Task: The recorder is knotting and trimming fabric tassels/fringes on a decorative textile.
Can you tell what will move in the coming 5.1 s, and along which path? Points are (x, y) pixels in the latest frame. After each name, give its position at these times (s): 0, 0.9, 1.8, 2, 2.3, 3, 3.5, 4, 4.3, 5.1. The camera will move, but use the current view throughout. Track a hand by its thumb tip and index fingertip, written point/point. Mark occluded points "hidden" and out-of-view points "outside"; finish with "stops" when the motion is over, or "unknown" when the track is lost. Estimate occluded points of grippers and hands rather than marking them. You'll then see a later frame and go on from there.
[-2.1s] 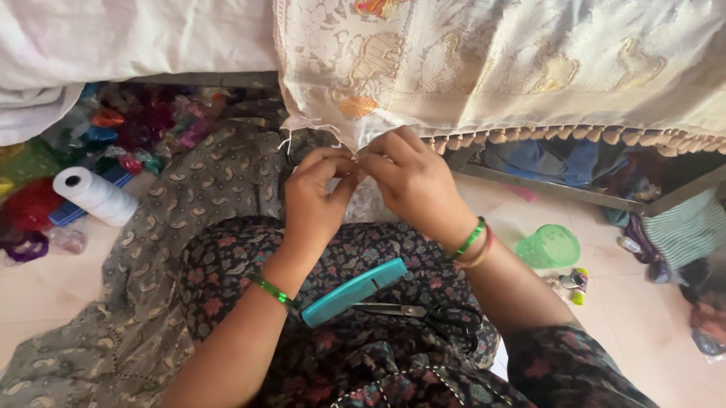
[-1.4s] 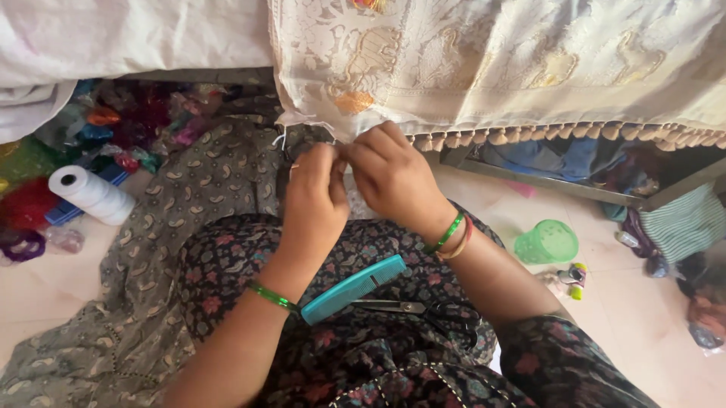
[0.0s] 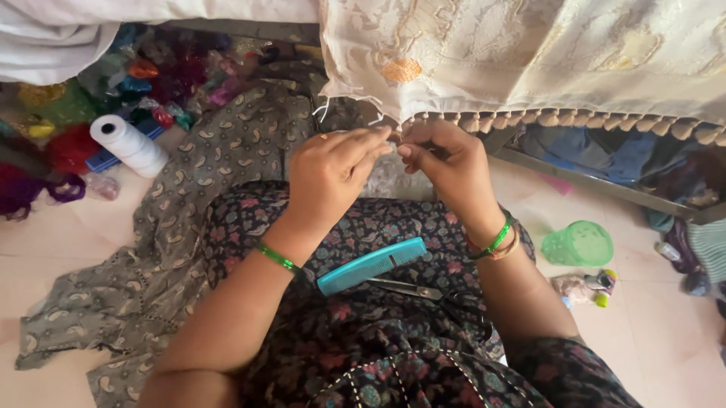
cream embroidered textile with tassels: (516, 61) (522, 57) (551, 40) (543, 42) (548, 44) (546, 47) (534, 52) (519, 60) (516, 59) (541, 32)
left hand: (377, 150)/(388, 134) (376, 136)/(378, 127) (396, 136)/(393, 133) (395, 143)/(394, 134) (389, 136)/(388, 134) (389, 139)/(384, 126) (404, 142)/(397, 136) (409, 147)/(405, 138) (391, 124)/(382, 125) (383, 152)/(384, 150)
right hand: (404, 149)/(405, 145) (405, 146)/(403, 136) (409, 155)/(409, 140) (411, 150)/(411, 142) (405, 125)/(407, 100) (403, 136)/(400, 120) (436, 134)/(438, 124) (419, 145)/(424, 136) (437, 143)/(444, 140) (395, 193)/(390, 189)

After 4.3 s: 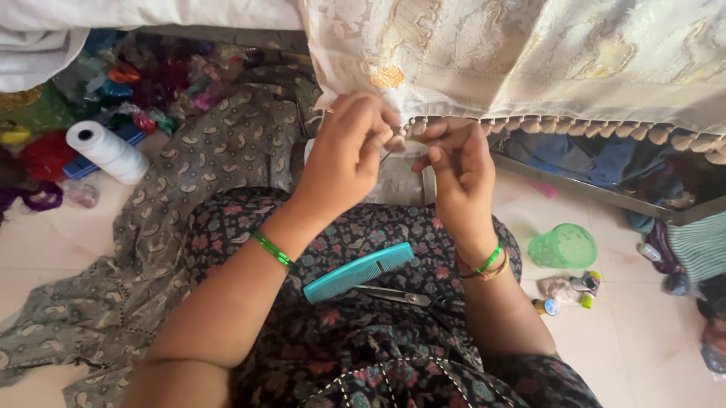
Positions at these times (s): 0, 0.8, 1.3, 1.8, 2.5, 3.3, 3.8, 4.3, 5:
black-handled metal scissors: (417, 299) (417, 299) (423, 299) (484, 282) (434, 182) (471, 167) (465, 148) (462, 146) (452, 178)
cream embroidered textile with tassels: (510, 66) (539, 35) (547, 52) (521, 64) (500, 58) (507, 47) (503, 45) (502, 45) (501, 73)
left hand: (387, 128)/(377, 130) (379, 156)/(379, 154) (376, 144)/(373, 143) (375, 122)/(366, 121) (350, 123)/(342, 128) (365, 146)/(371, 139) (358, 142)/(360, 144) (357, 150)/(357, 151) (338, 162)/(336, 164)
right hand: (432, 148)/(439, 145) (390, 198)/(385, 193) (460, 331)/(448, 307) (496, 325)/(490, 307) (465, 237)/(465, 232) (492, 215)/(516, 189) (483, 193)/(523, 175) (504, 183)/(522, 170) (506, 202)/(508, 195)

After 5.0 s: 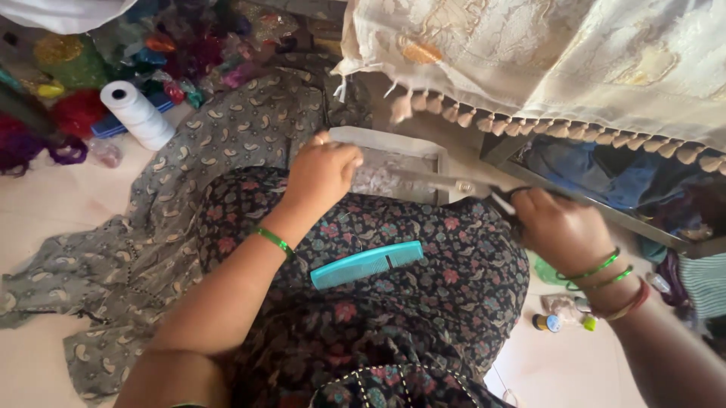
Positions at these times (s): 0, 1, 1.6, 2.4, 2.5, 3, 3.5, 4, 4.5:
black-handled metal scissors: (466, 187) (430, 261) (430, 261) (458, 271) (472, 277) (501, 192) (470, 157) (455, 149) (462, 193)
cream embroidered textile with tassels: (535, 66) (535, 66) (473, 80) (482, 80) (481, 82) (503, 69) (504, 69) (499, 65) (483, 60)
left hand: (356, 159)/(354, 161) (377, 183)/(373, 149) (308, 59)/(331, 60) (335, 63)/(353, 61) (363, 84)/(372, 71) (400, 112)/(408, 124) (387, 128)/(398, 129) (392, 128)/(400, 133) (387, 162)/(367, 118)
right hand: (520, 216)/(523, 209) (585, 254)/(581, 253) (495, 252)/(496, 247) (479, 310)/(490, 291) (497, 301)/(502, 288) (509, 253)/(528, 241) (485, 215)/(505, 180) (462, 209)/(494, 184) (483, 233)/(498, 229)

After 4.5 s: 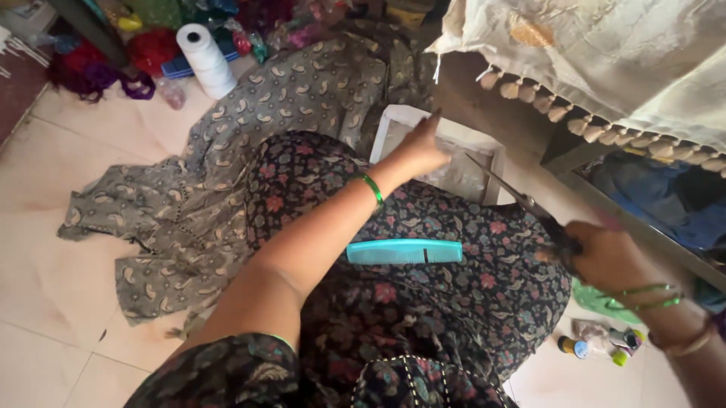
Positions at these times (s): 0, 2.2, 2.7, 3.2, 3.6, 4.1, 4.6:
black-handled metal scissors: (529, 203) (516, 249) (537, 280) (556, 229) (564, 186) (551, 176) (522, 263)
cream embroidered textile with tassels: (590, 62) (620, 70) (599, 54) (613, 73) (613, 72) (602, 85) (579, 71)
left hand: (454, 155)/(443, 106) (464, 21)/(487, 40) (513, 58)/(515, 56) (484, 59)/(478, 77) (480, 89)/(477, 100) (477, 95)/(473, 106) (464, 126)/(466, 136)
right hand: (547, 249)/(564, 248) (580, 243)/(573, 239) (530, 319)/(550, 303) (555, 282)/(561, 273) (570, 240)/(584, 232) (564, 245)/(579, 217) (512, 323)/(528, 301)

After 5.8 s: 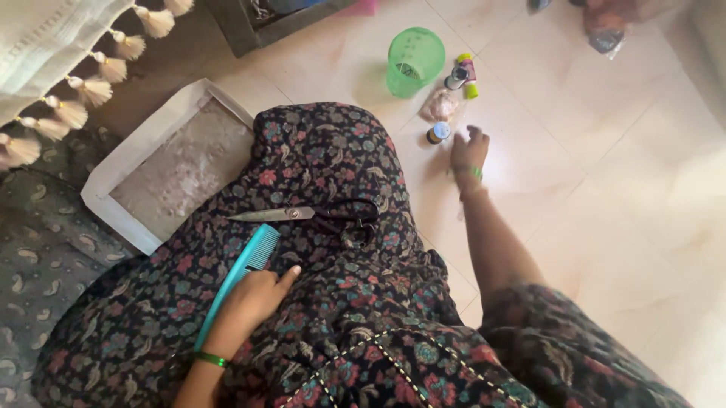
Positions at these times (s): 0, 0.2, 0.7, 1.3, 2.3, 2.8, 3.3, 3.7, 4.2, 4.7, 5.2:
black-handled metal scissors: (298, 213) (298, 213) (298, 213) hidden (310, 212) (363, 194) (328, 218) (330, 211) (318, 218) (295, 231) (295, 231)
small clear plastic packet of pink tassels: (441, 104) (440, 103) (437, 87) (265, 220) (232, 230) (232, 232) (240, 235) (238, 237) (220, 236) (210, 256) (214, 252)
left hand: (296, 270)/(271, 297) (296, 270)/(274, 294) (300, 254)/(305, 250) (265, 227)/(259, 217) (227, 227)/(228, 218) (230, 229)/(227, 218) (238, 230)/(239, 220) (237, 230)/(235, 219) (248, 244)/(231, 216) (256, 250)/(232, 235) (261, 246)/(246, 226)
right hand: (456, 135)/(469, 126) (441, 107)/(460, 107) (459, 96)/(454, 93) (294, 184)/(293, 184) (376, 218)/(356, 203) (406, 228)/(399, 215) (377, 247)/(370, 227) (376, 238)/(379, 230) (365, 232)/(348, 207) (251, 242)/(238, 236) (258, 242)/(246, 235)

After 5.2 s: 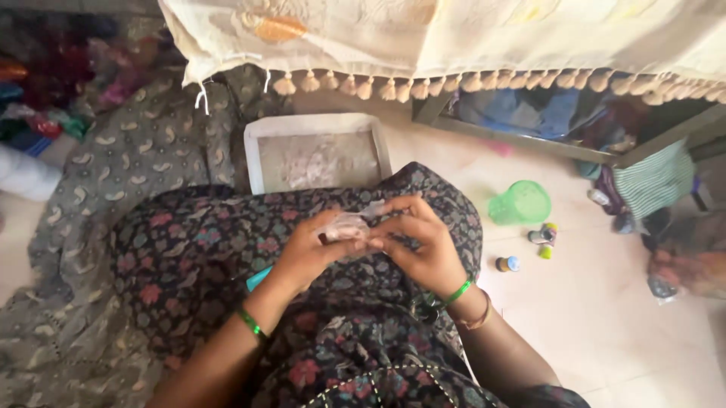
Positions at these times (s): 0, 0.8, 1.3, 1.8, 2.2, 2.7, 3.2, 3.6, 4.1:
small clear plastic packet of pink tassels: (348, 226) (364, 227) (371, 232) (383, 214) (381, 224) (383, 218) (381, 222) (381, 225) (381, 216)
left hand: (360, 247)/(360, 225) (360, 237)/(356, 214) (367, 228)/(368, 224) (373, 211)/(372, 214) (378, 222)/(374, 223) (379, 225)/(375, 224) (377, 228)/(378, 232) stops
right hand: (379, 244)/(380, 233) (385, 241)/(386, 230) (376, 235)/(373, 227) (381, 222)/(384, 213) (385, 231)/(384, 220) (391, 231)/(388, 217) (390, 237)/(391, 228) stops

